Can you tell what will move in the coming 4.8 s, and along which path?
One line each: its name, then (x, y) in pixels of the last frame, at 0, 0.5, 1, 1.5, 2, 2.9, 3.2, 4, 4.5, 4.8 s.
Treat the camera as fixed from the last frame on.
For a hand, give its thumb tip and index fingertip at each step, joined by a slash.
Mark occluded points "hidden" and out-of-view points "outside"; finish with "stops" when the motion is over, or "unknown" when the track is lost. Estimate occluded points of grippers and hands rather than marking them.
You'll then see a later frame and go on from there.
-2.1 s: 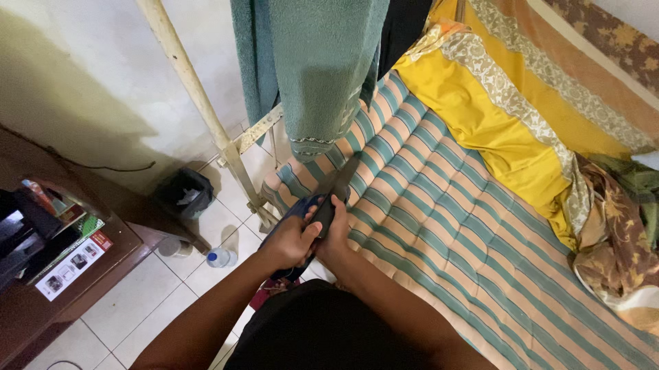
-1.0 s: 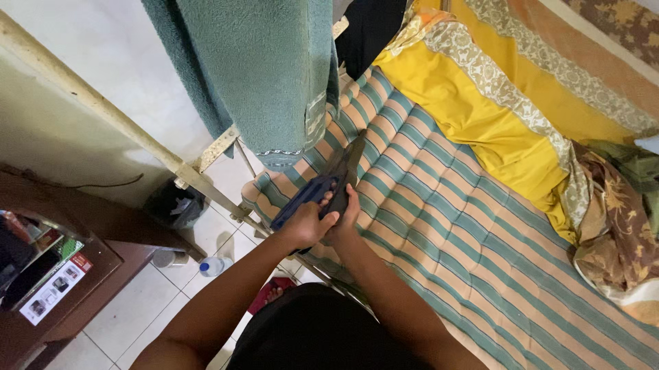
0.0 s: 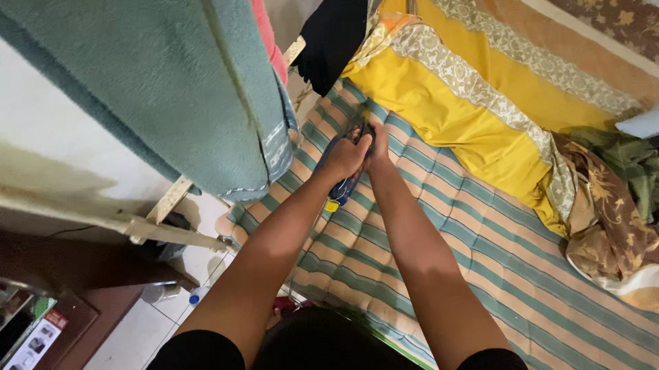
blue and black handheld vacuum cleaner: (351, 152) (330, 139) (348, 181) (347, 225) (326, 316) (347, 204) (369, 159) (372, 123) (385, 163) (397, 230)
left hand: (368, 136)/(364, 147) (315, 116)/(325, 140) (333, 188)/(343, 210) (364, 233)/(358, 231) (341, 351)/(332, 341) (367, 232)/(354, 235) (387, 173)/(374, 179) (368, 96)/(374, 124) (384, 173)/(380, 188) (401, 238)/(392, 253)
right hand: (373, 120)/(360, 126) (333, 101)/(325, 111) (346, 164)/(337, 174) (371, 198)/(359, 206) (350, 300)/(338, 306) (371, 194)/(357, 199) (388, 148)/(375, 153) (376, 92)/(368, 99) (389, 149)/(382, 155) (407, 210)/(396, 216)

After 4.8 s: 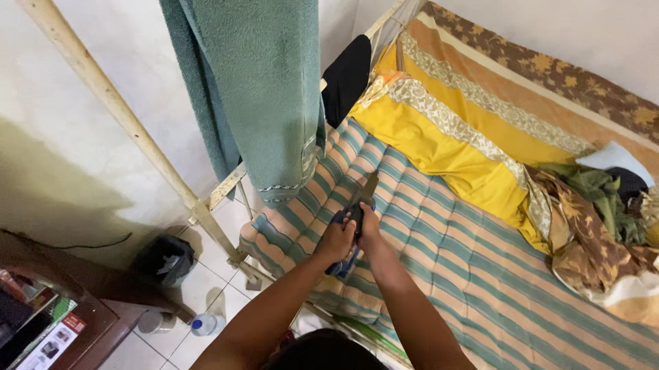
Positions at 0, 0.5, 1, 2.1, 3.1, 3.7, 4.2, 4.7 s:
blue and black handheld vacuum cleaner: (353, 219) (361, 271) (368, 270) (359, 209) (338, 220) (310, 282) (311, 259) (331, 216)
left hand: (355, 221)/(350, 239) (380, 286)/(373, 310) (385, 289)/(376, 307) (369, 208)/(365, 222) (339, 216)/(337, 240) (306, 300)/(296, 329) (310, 273)/(301, 299) (331, 214)/(329, 230)
right hand: (362, 203)/(353, 209) (382, 256)/(374, 262) (386, 256)/(375, 263) (373, 191)/(364, 197) (351, 198)/(340, 204) (328, 267)/(312, 278) (330, 244)/(317, 251) (346, 197)/(337, 201)

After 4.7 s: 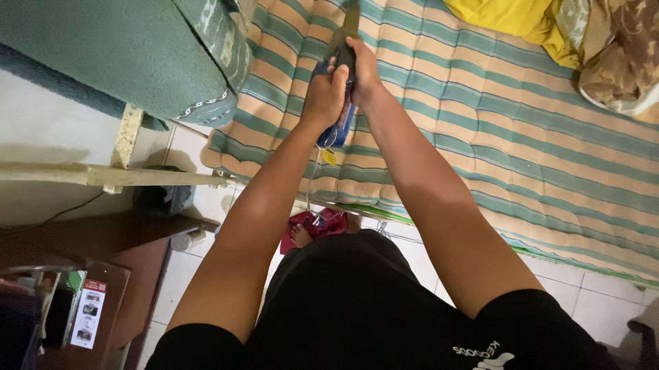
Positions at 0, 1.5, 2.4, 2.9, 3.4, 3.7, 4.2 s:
blue and black handheld vacuum cleaner: (341, 70) (337, 131) (333, 88) (341, 56) (357, 109) (398, 168) (464, 254)
left hand: (344, 65)/(346, 87) (349, 127)/(351, 155) (346, 90)/(345, 118) (343, 32)/(348, 48) (354, 127)/(359, 142) (416, 185)/(407, 212) (495, 269)/(482, 294)
right hand: (350, 37)/(341, 48) (348, 92)/(338, 102) (347, 60)/(338, 75) (348, 22)/(337, 39) (363, 93)/(352, 105) (415, 144)/(402, 156) (483, 220)/(464, 222)

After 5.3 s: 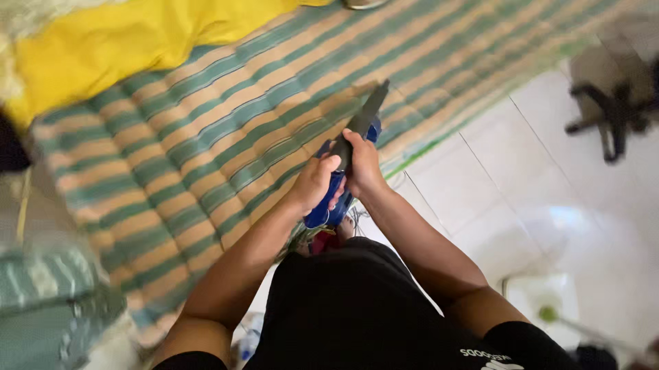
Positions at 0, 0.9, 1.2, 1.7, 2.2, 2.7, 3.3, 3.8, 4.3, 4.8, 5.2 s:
blue and black handheld vacuum cleaner: (348, 154) (392, 117) (378, 139) (395, 130) (440, 128) (508, 130) outside outside outside outside outside
left hand: (334, 154)/(337, 181) (405, 98)/(392, 126) (392, 126)/(377, 152) (413, 129)/(398, 147) (461, 139)/(442, 157) (541, 152)/(511, 174) outside outside outside outside outside
right hand: (348, 128)/(336, 140) (414, 91)/(401, 97) (400, 115)/(387, 121) (416, 116)/(401, 121) (458, 118)/(443, 126) (524, 129)/(510, 135) outside outside outside outside outside

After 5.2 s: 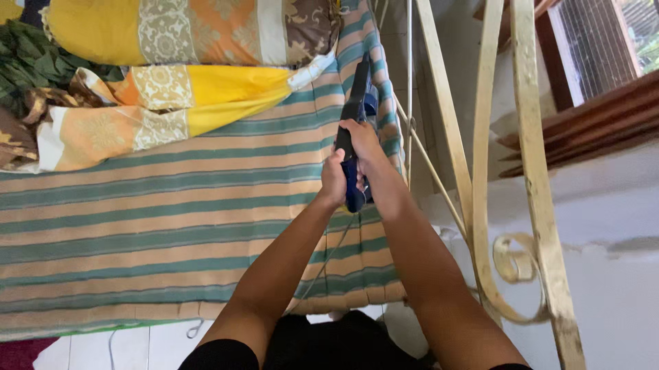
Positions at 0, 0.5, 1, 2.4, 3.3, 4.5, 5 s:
blue and black handheld vacuum cleaner: (357, 132) (358, 65) (354, 65) (360, 61) (350, 138) (360, 69) (369, 32)
left hand: (341, 150)/(351, 145) (346, 65)/(357, 73) (358, 76)/(363, 99) (351, 83)/(360, 100) (340, 166)/(348, 182) (347, 94)/(360, 108) (369, 40)/(377, 60)
right hand: (343, 120)/(339, 132) (350, 44)/(345, 56) (356, 41)/(350, 53) (353, 43)/(349, 55) (346, 124)/(340, 132) (352, 55)/(349, 66) (367, 11)/(363, 23)

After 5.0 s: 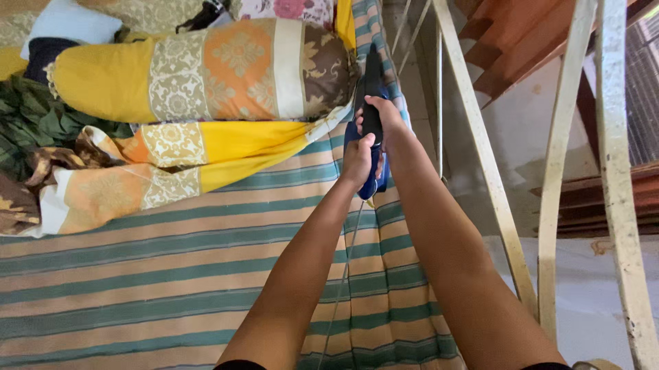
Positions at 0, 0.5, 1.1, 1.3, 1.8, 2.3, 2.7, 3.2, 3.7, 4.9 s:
blue and black handheld vacuum cleaner: (370, 121) (369, 145) (375, 271) (378, 288) (380, 258) (376, 180) (372, 157) (368, 207) (344, 302) (348, 247)
left hand: (371, 133)/(380, 153) (354, 155)/(369, 173) (362, 308)/(372, 309) (362, 325)/(373, 334) (354, 283)/(371, 300) (353, 204)/(372, 220) (345, 181)/(365, 198) (358, 232)/(370, 247) (339, 335)/(348, 354) (324, 274)/(341, 288)
right hand: (367, 96)/(363, 109) (359, 118)/(357, 129) (369, 247)/(364, 256) (372, 268)/(366, 277) (363, 239)/(358, 250) (359, 164)/(357, 176) (354, 143)/(352, 155) (358, 190)/(355, 202) (343, 278)/(338, 290) (335, 229)/(331, 236)

